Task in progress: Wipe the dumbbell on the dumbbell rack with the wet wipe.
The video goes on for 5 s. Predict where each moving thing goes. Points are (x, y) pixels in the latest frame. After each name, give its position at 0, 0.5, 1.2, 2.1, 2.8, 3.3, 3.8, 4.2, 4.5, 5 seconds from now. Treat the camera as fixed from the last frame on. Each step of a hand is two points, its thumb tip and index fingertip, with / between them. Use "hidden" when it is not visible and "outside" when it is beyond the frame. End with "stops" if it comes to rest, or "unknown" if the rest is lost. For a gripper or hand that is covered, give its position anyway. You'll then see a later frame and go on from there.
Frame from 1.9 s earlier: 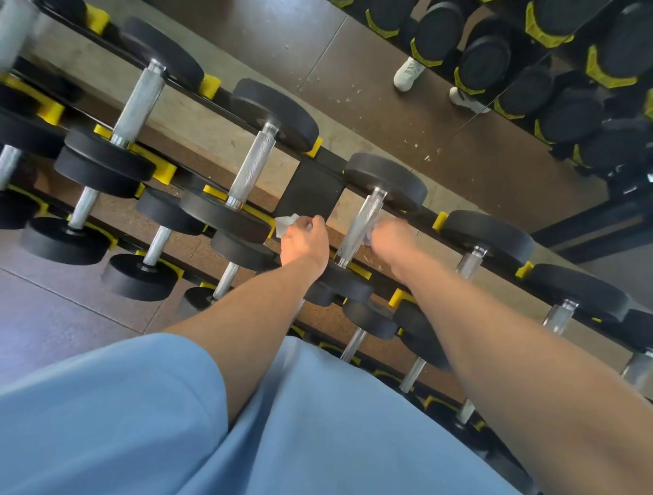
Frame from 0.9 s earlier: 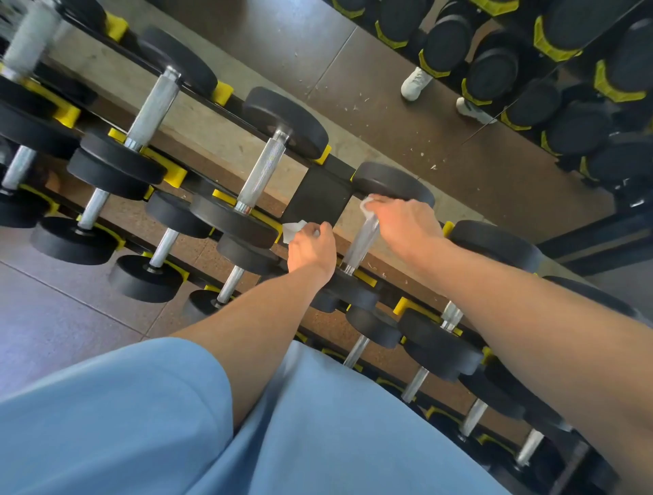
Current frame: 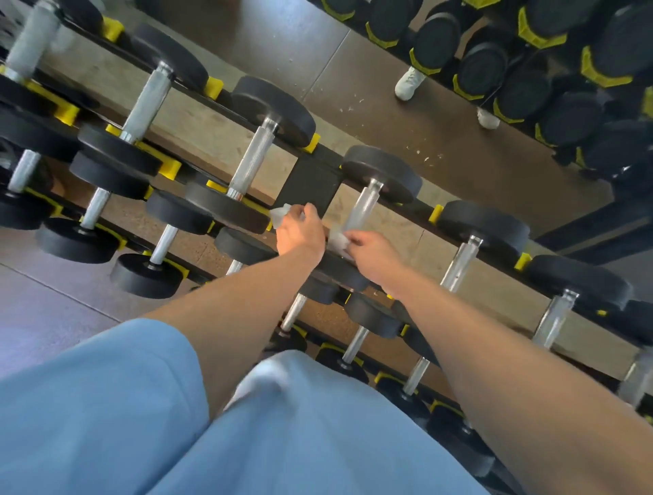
crumpled white wet wipe: (339, 242) (452, 348) (521, 389) (515, 337) (528, 376) (535, 368) (528, 304) (485, 257) (468, 307) (454, 286)
small folded white wipe: (280, 214) (382, 361) (469, 378) (452, 315) hidden hidden (401, 275) (397, 261) (394, 262) (391, 261)
left hand: (306, 206)/(310, 210) (417, 347)/(410, 344) (502, 373)/(494, 368) (502, 325)/(482, 319) (511, 367)/(488, 349) (513, 356)/(508, 357) (447, 281)/(436, 273) (430, 260)/(416, 256) (426, 260)/(418, 260) (421, 263)/(415, 260)
right hand: (346, 244)/(337, 237) (470, 341)/(459, 331) (561, 388)/(547, 371) (524, 337)/(529, 329) (553, 381)/(531, 346) (565, 361)/(523, 341) (540, 297)/(541, 297) (483, 257)/(472, 258) (481, 312)/(462, 303) (458, 291)/(436, 278)

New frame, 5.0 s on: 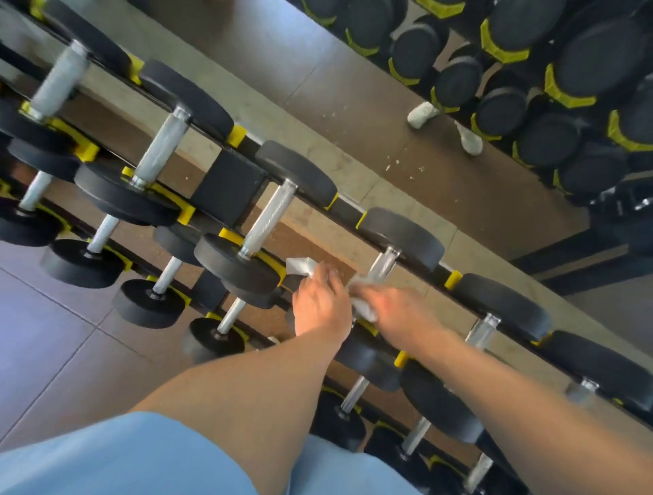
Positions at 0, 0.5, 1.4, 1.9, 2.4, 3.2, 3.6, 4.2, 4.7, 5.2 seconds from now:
crumpled white wet wipe: (361, 298) (357, 305) (369, 279) (368, 278) (371, 281) (362, 293) (359, 318) (363, 299) (367, 286) (364, 296)
right hand: (365, 305)/(344, 288) (361, 308)/(358, 307) (372, 288)/(370, 283) (374, 290)/(367, 280) (376, 286)/(357, 268) (358, 294)/(348, 299) (357, 319)/(350, 327) (355, 302)/(350, 313) (360, 306)/(351, 287) (359, 311)/(353, 276)

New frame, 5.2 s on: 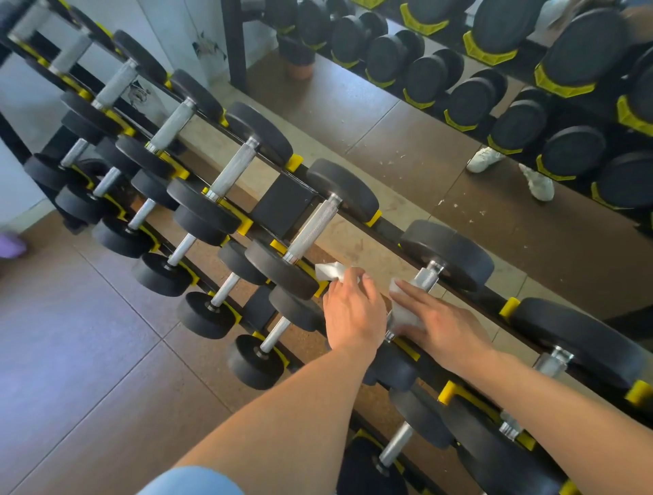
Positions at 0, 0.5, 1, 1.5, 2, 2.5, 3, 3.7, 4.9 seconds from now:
crumpled white wet wipe: (402, 309) (410, 271) (405, 262) (403, 286) (396, 326) (404, 340) (427, 302) (405, 344) outside
small folded white wipe: (330, 272) (329, 270) (330, 270) (330, 271) (330, 271) (331, 272) (338, 273) (342, 272) (480, 443)
left hand: (363, 273)/(365, 270) (365, 273)/(365, 269) (364, 273)/(364, 269) (363, 273)/(362, 269) (362, 273)/(362, 271) (363, 274)/(366, 274) (365, 277)/(368, 276) (369, 280)/(373, 281) (548, 460)/(528, 435)
right hand: (396, 324)/(391, 288) (424, 294)/(409, 264) (415, 277)/(408, 252) (412, 276)/(404, 274) (392, 318)/(382, 327) (403, 340)/(393, 352) (425, 303)/(416, 308) (418, 358)/(403, 335) outside

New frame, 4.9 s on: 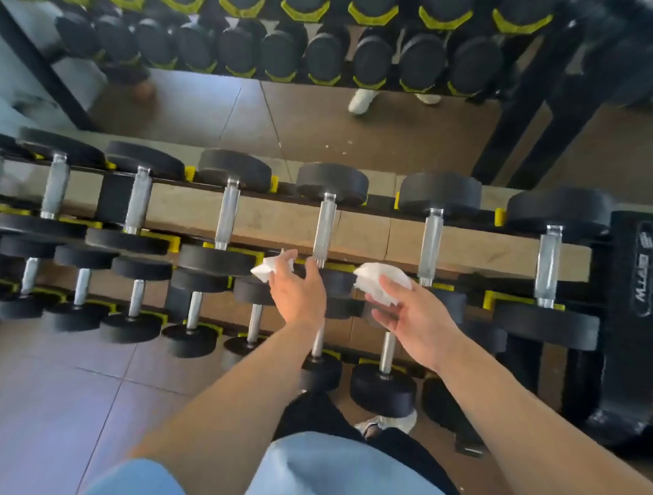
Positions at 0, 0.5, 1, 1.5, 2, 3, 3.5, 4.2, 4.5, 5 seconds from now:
crumpled white wet wipe: (380, 281) (317, 200) (294, 201) (297, 223) (306, 244) (312, 216) (316, 214) (332, 218) (342, 222) (325, 261)
small folded white wipe: (266, 268) (258, 243) (259, 246) (255, 247) (259, 248) (258, 247) stops
left hand: (310, 257)/(299, 251) (284, 237)/(287, 239) (284, 239)/(285, 235) (271, 240)/(281, 234) (274, 240)/(278, 233) (274, 240)/(272, 231) (273, 239)/(274, 231) stops
right hand: (382, 277)/(376, 270) (326, 205)/(314, 193) (301, 205)/(296, 207) (296, 214)/(298, 223) (299, 246)/(307, 254) (318, 230)/(321, 228) (321, 225)/(318, 225) (330, 227)/(330, 230) (345, 222)/(343, 220) (334, 268)/(325, 264)

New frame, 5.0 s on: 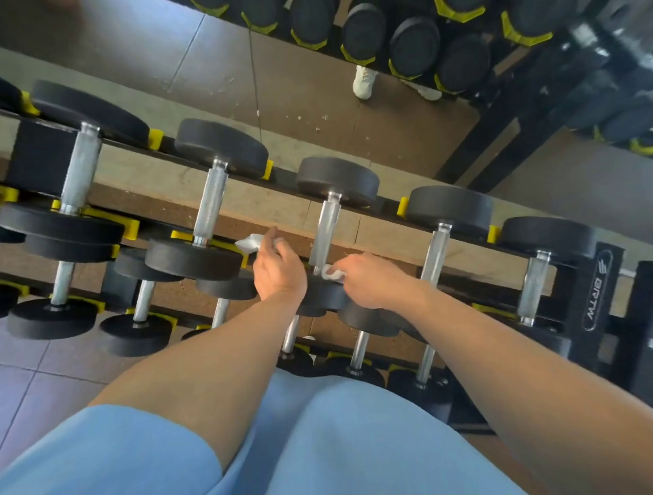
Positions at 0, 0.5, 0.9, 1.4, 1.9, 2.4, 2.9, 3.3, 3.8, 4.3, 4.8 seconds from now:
crumpled white wet wipe: (333, 272) (428, 304) (492, 352) (499, 374) (470, 351) (479, 312) (433, 261) (419, 248) (402, 250) (418, 278) (425, 281)
small folded white wipe: (250, 243) (254, 236) (445, 329) (456, 357) (429, 342) (373, 308) (364, 281) stops
left hand: (274, 238)/(272, 226) (299, 241)/(287, 224) (489, 348)/(473, 344) (489, 365)/(484, 362) (469, 342)/(456, 337) (426, 298)/(411, 289) (396, 269)/(385, 265) (388, 271)/(382, 266) (384, 270)/(387, 269) stops
right hand: (344, 283)/(330, 275) (440, 302)/(433, 292) (488, 348)/(481, 331) (515, 366)/(496, 365) (473, 357)/(461, 323) (482, 303)/(477, 295) (444, 266)/(433, 253) (435, 251)/(421, 244) (411, 243)/(403, 247) (423, 272)/(421, 274) (434, 293)/(422, 294)

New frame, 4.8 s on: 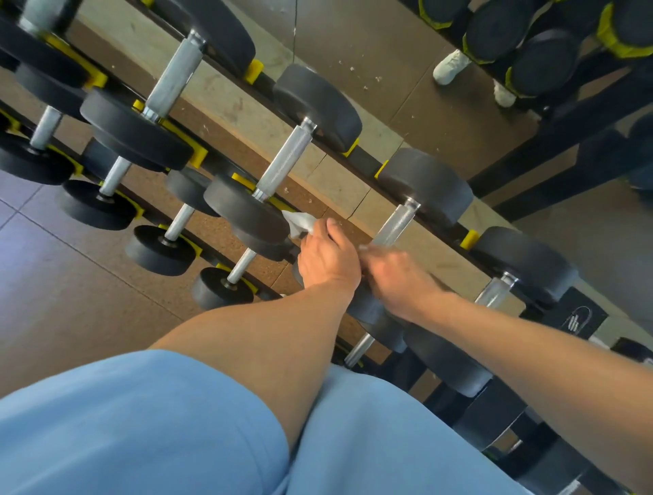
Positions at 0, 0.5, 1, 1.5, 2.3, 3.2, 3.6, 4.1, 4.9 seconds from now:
crumpled white wet wipe: (364, 250) (423, 232) (404, 253) (404, 216) (415, 233) (450, 325) (543, 337) (482, 299) (472, 330)
small folded white wipe: (299, 223) (299, 223) (302, 223) (304, 224) (306, 223) (321, 227) (414, 288) (409, 295) (408, 292)
left hand: (324, 221)/(333, 224) (327, 219)/(327, 220) (332, 221)/(330, 221) (335, 222)/(332, 223) (338, 222)/(332, 223) (366, 244)/(360, 235) (456, 304)/(449, 289) (438, 298)/(431, 292) (436, 297)/(432, 293)
right hand: (367, 265)/(357, 262) (435, 223)/(429, 225) (410, 250)/(414, 245) (410, 207)/(415, 213) (429, 241)/(435, 229) (473, 329)/(456, 315) (568, 327)/(540, 311) (485, 319)/(478, 305) (481, 331)/(466, 329)

